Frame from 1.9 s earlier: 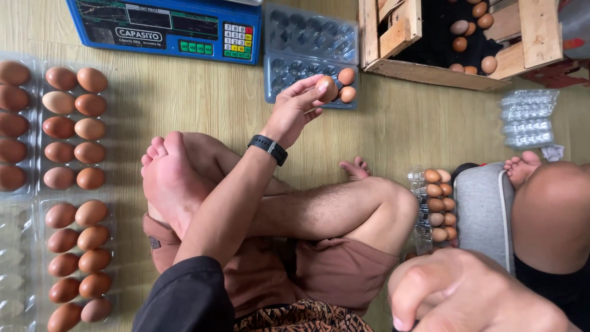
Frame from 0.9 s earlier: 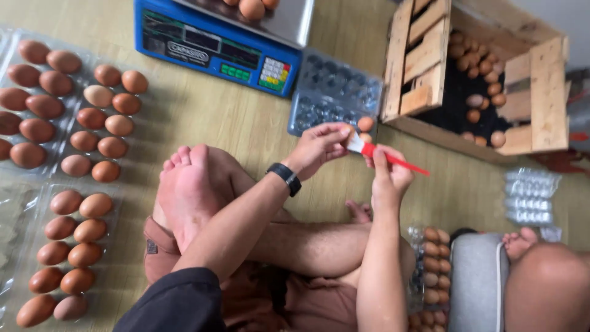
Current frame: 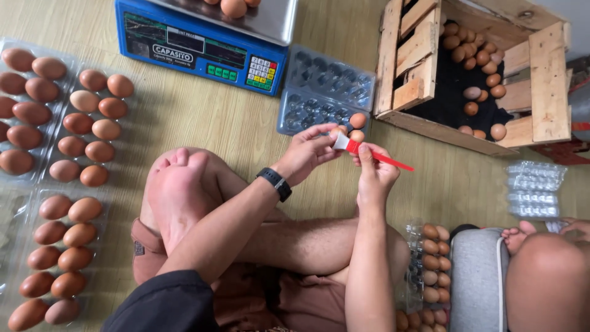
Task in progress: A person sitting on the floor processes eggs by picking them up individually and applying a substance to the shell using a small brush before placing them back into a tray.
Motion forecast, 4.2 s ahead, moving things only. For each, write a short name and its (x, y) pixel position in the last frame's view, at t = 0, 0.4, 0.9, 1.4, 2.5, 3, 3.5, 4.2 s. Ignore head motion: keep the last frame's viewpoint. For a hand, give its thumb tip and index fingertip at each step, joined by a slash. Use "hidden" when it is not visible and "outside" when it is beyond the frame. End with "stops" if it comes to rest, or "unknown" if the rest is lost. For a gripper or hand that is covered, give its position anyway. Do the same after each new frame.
left hand: (337, 132)/(338, 124) (334, 127)/(335, 120) (340, 134)/(339, 123) (342, 138)/(340, 126) (338, 130)/(337, 124) (344, 145)/(339, 130) (346, 149)/(339, 129) (336, 127)/(332, 120)
right hand: (363, 145)/(363, 144) (370, 141)/(369, 142) (372, 142)/(371, 142) (369, 141)/(369, 142) (369, 141)/(368, 142) (374, 142)/(372, 141) (368, 141)/(367, 141) (362, 143)/(361, 143)

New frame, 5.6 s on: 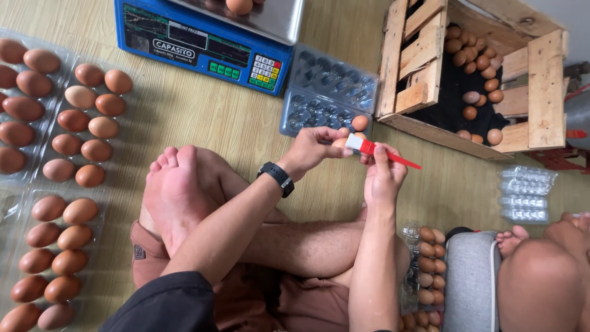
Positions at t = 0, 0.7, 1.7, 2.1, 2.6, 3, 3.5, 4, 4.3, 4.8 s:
left hand: (354, 156)/(348, 136) (344, 135)/(340, 122) (352, 151)/(346, 131) (350, 159)/(345, 135) (341, 130)/(342, 122) (341, 132)/(342, 124) (351, 151)/(348, 130) (352, 148)/(349, 135) (354, 152)/(351, 135) (341, 129)/(343, 126)

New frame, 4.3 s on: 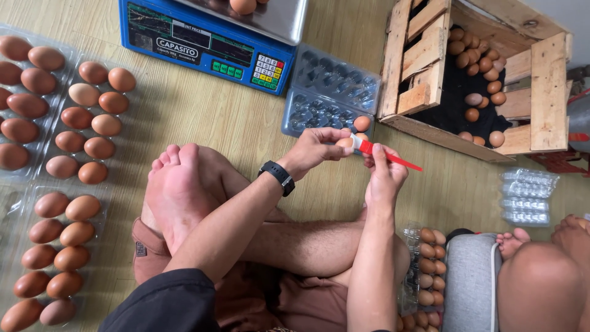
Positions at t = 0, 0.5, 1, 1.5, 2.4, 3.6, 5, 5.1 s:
left hand: (353, 151)/(351, 135) (341, 129)/(343, 126) (343, 132)/(346, 125) (349, 137)/(350, 127) (348, 139)/(352, 129) (348, 135)/(344, 125) (352, 143)/(348, 129) (353, 143)/(348, 128)

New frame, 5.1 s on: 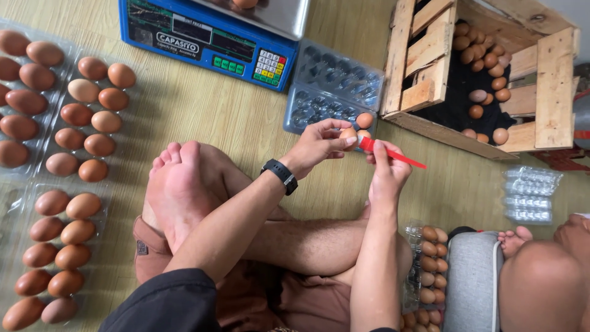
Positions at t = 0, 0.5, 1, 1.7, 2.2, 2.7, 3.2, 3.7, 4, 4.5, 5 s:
small red brush with white bristles: (389, 152) (390, 153) (387, 154) (391, 154) (390, 154) (391, 155) (391, 155) (386, 154) (384, 153) (378, 150) (377, 148)
left hand: (356, 141)/(351, 126) (355, 140)/(352, 127) (353, 140)/(351, 125) (355, 141)/(351, 126) (354, 142)/(352, 127) (355, 142)/(353, 128) (355, 145)/(355, 132) (349, 146)/(345, 133) (342, 146)/(336, 134) (329, 144)/(333, 134) (327, 142)/(331, 134)
right hand: (377, 141)/(378, 142) (383, 143)/(382, 141) (374, 143)/(376, 143) (382, 144)/(382, 143) (381, 143)/(380, 143) (382, 143)/(381, 143) (380, 143)/(380, 144) (374, 145)/(374, 146) (367, 143)/(368, 144) stops

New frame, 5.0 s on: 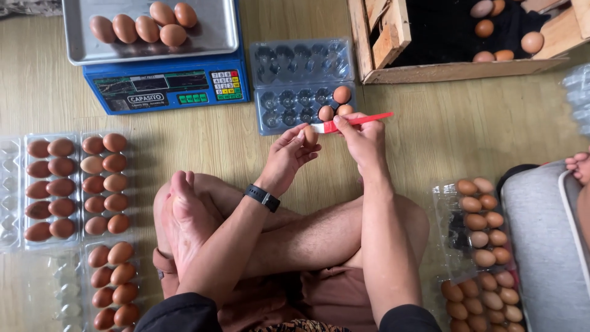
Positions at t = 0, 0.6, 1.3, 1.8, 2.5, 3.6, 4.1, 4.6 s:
brown egg: (309, 136) (306, 139) (302, 135) (316, 139) (321, 96) stops
small red brush with white bristles: (352, 122) (349, 122) (344, 121) (350, 117) (379, 107) (364, 105) (362, 113) (352, 147)
brown egg: (185, 15) (185, 15) (185, 15) (185, 15) (185, 15) (241, 63) (275, 91) (298, 150)
left hand: (301, 134)/(306, 124) (302, 134)/(308, 126) (299, 127)/(301, 124) (300, 132)/(308, 131) (321, 102)/(317, 90) (188, 17)/(190, 11) (279, 89)/(277, 79) (300, 142)/(299, 129)
right hand: (337, 116)/(339, 119) (334, 119)/(335, 121) (325, 119)/(326, 121) (331, 114)/(334, 117) (366, 97)/(365, 99) (350, 98)/(348, 99) (347, 105)/(347, 108) (334, 142)/(338, 140)

